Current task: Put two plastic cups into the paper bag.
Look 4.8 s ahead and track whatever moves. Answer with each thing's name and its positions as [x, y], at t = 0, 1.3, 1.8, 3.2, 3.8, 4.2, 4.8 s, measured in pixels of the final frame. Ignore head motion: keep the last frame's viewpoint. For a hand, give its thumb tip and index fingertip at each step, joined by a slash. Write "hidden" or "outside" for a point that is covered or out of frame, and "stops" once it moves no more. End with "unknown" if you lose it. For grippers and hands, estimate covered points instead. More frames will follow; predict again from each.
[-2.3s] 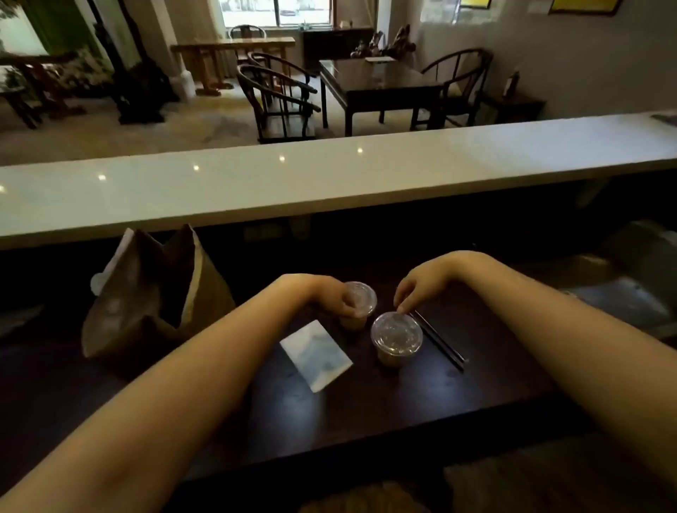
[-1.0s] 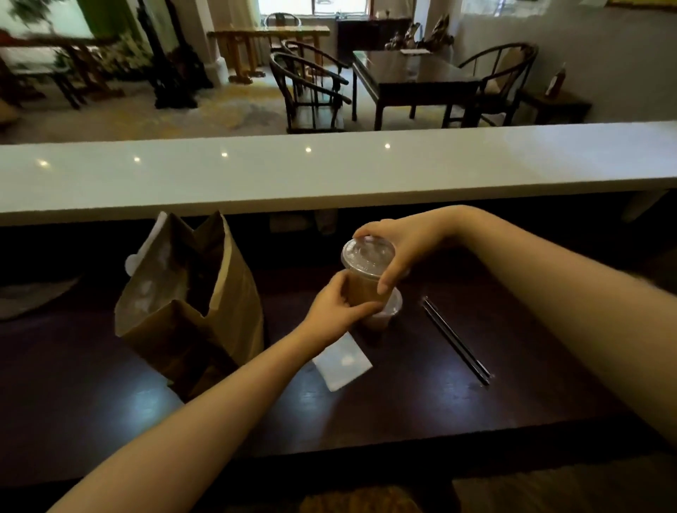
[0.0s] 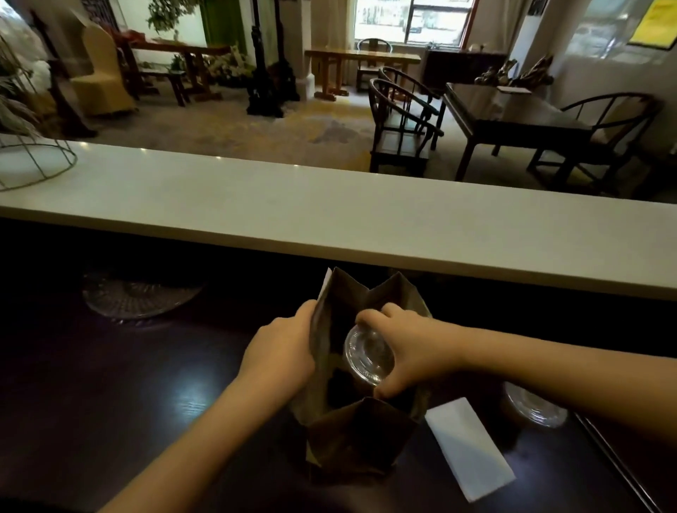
clear lidded plastic cup: [367, 355] [333, 381] [336, 379] [354, 371] stops
clear lidded plastic cup: [531, 407] [531, 407] [531, 407] [522, 398] [489, 358] [364, 371] [345, 418]
brown paper bag: [362, 376] [364, 380] [382, 382] [352, 365] [345, 380] [345, 398] [371, 379]
left hand: [319, 335]/[323, 301] [316, 347]/[315, 331] [311, 347]/[316, 317] [470, 468]/[412, 446] [401, 461]/[403, 427] [394, 485]/[389, 473] [390, 502]/[377, 480]
right hand: [371, 388]/[351, 310] [345, 404]/[324, 345] [344, 405]/[338, 344] [529, 434]/[514, 360] [489, 395]/[472, 321] [376, 409]/[329, 313] [358, 462]/[309, 395]

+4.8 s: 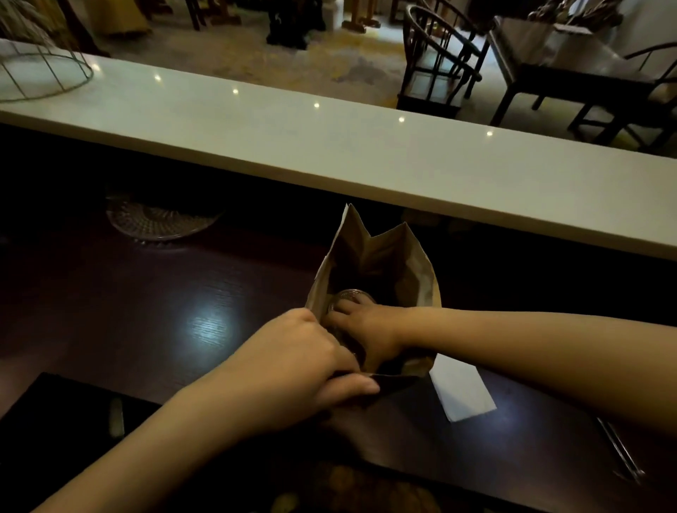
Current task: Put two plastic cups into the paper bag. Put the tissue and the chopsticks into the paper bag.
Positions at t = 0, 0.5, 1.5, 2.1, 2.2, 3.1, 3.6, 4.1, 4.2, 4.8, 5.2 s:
white folded tissue: [461, 388] [461, 388] [461, 388] [461, 388] [461, 388] [462, 374] [534, 388] [531, 395] [530, 394] [588, 332] [485, 219]
pair of dark wrapped chopsticks: [618, 446] [618, 446] [618, 446] [618, 446] [618, 446] [618, 446] [618, 446] [585, 406] [584, 399] [665, 300] [588, 137]
brown paper bag: [374, 301] [383, 319] [379, 316] [344, 318] stops
left hand: [382, 387]/[371, 380] [341, 398]/[348, 416] [338, 386]/[348, 399] [390, 326]/[397, 312] [422, 310]/[428, 292] [448, 398]/[450, 373] [510, 374]/[496, 363] [511, 387]/[506, 356] [512, 388]/[507, 363] [559, 302]/[565, 293] [453, 172]/[481, 163]
right hand: [355, 374]/[316, 317] [357, 374]/[325, 313] [346, 369]/[325, 315] [406, 289]/[385, 264] [440, 279]/[414, 257] [471, 393]/[483, 381] [539, 377]/[538, 379] [591, 426]/[603, 413] [585, 420]/[590, 410] [589, 314]/[598, 318] [527, 169]/[502, 205]

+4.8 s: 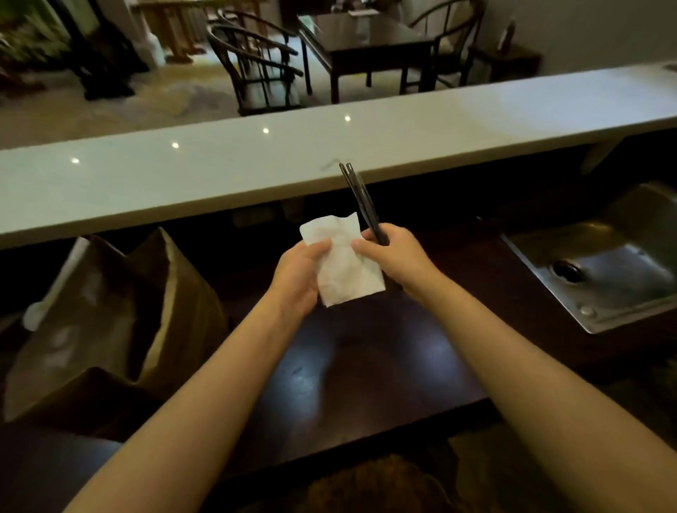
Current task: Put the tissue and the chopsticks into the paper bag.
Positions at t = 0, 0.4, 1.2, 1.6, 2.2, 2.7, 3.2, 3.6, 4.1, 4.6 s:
white folded tissue: [343, 259] [105, 205] outside outside outside outside outside [65, 350] [127, 352] [171, 359]
pair of dark wrapped chopsticks: [367, 209] [119, 110] outside [61, 281] [73, 343] [91, 353] [91, 353] hidden hidden hidden
brown paper bag: [118, 333] [118, 333] [118, 333] [118, 333] [118, 333] [118, 333] [118, 333] [185, 344] [193, 334] [219, 324]
left hand: [330, 244]/[339, 234] [93, 172]/[101, 155] outside outside/[12, 256] [37, 327]/[35, 325] outside [15, 231]/[19, 224] [82, 333]/[56, 267] [48, 351]/[42, 273] [65, 357]/[55, 270]
right hand: [351, 243]/[359, 244] [149, 146]/[161, 186] outside [51, 206]/[56, 207] [100, 322]/[87, 326] [101, 304]/[68, 294] [41, 235]/[51, 229] [119, 319]/[124, 316] [158, 339]/[162, 333] [191, 335]/[195, 320]

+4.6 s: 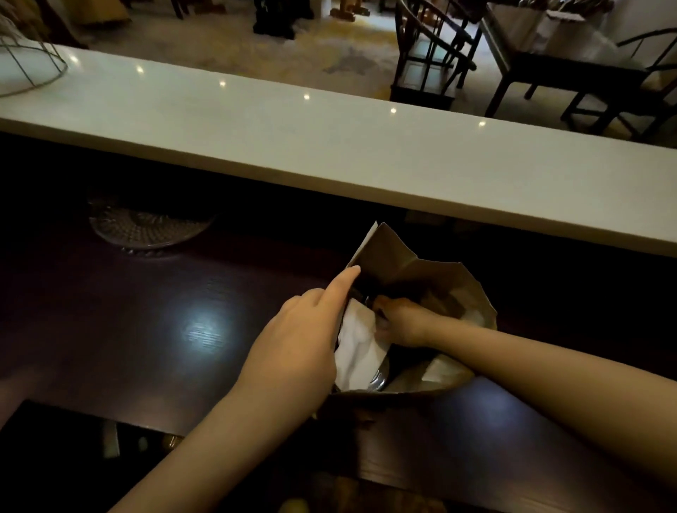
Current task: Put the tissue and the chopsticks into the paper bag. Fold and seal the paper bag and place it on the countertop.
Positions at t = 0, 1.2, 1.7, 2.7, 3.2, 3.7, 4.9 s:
brown paper bag: [402, 328] [374, 324] [358, 319] [310, 311] [313, 320] [319, 327] [320, 330]
left hand: [325, 326]/[355, 245] [346, 308]/[331, 230] [378, 434]/[343, 325] [291, 336]/[276, 325] [280, 349]/[278, 348] [264, 345]/[297, 305] [309, 321]/[307, 293]
right hand: [373, 327]/[371, 309] [493, 262]/[479, 243] [369, 384]/[363, 342] [374, 327]/[378, 306] [365, 301]/[356, 263] [365, 283]/[357, 277] [362, 300]/[373, 284]

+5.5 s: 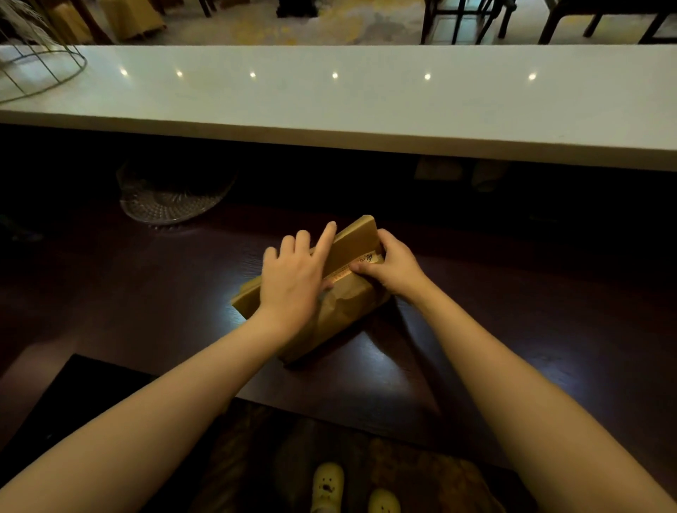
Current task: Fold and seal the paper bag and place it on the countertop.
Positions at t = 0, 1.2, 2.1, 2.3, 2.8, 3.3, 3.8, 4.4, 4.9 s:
brown paper bag: [326, 291] [319, 288] [316, 286] [308, 285] [357, 296] [359, 297] [360, 299] [376, 300] [409, 287]
left hand: [331, 281]/[325, 222] [319, 275]/[304, 227] [311, 272]/[299, 229] [280, 254]/[289, 256] [303, 299]/[317, 268] [334, 240]/[373, 234] [333, 247]/[376, 234] [351, 248]/[366, 238] [369, 228]/[379, 224]
right hand: [349, 265]/[357, 241] [372, 252]/[367, 253] [357, 272]/[365, 258] [355, 275]/[361, 256] [385, 233]/[376, 220] [381, 253]/[368, 244] [350, 382]/[385, 326] [415, 331]/[420, 330] [490, 269]/[473, 278]

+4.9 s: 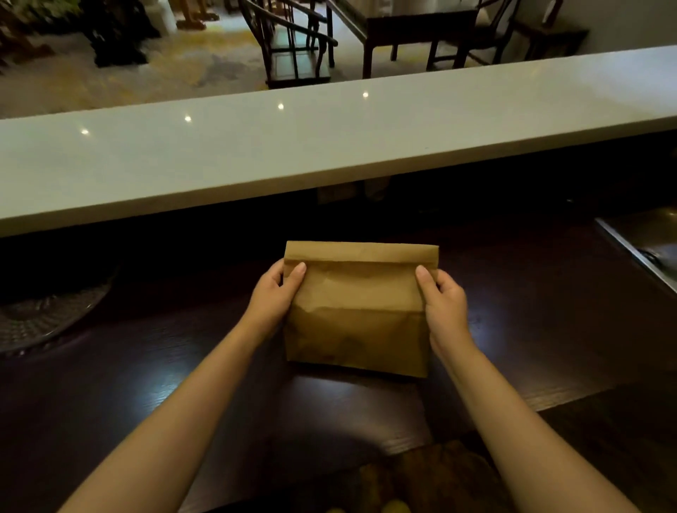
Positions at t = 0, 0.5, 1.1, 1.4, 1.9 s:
brown paper bag: [360, 308] [384, 136] [360, 70] [361, 72] [361, 78]
left hand: [303, 266]/[310, 259] [294, 66]/[300, 71] outside [290, 5]/[290, 3] [296, 7]/[299, 4]
right hand: [419, 268]/[408, 280] [463, 56]/[445, 79] outside/[405, 8] outside [399, 3]/outside

